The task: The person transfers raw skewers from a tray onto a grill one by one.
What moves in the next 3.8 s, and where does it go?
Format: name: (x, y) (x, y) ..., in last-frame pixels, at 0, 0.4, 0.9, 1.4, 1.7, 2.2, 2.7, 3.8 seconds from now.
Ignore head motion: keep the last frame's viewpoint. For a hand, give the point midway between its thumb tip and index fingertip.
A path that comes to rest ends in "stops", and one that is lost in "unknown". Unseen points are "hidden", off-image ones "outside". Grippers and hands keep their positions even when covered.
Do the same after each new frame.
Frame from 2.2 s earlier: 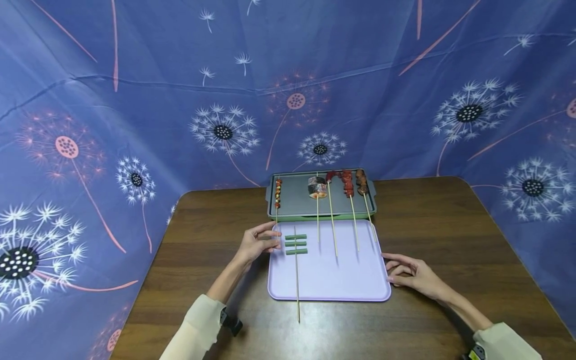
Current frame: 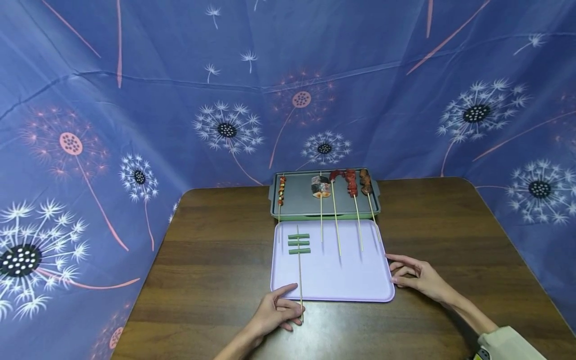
green bean skewer: (300, 251) (300, 251) (300, 249) (299, 246) (298, 241) (299, 230) (299, 212) (299, 193)
left hand: (305, 301) (309, 303) (308, 300) (306, 304) (304, 300) (304, 285) (304, 263) (308, 227)

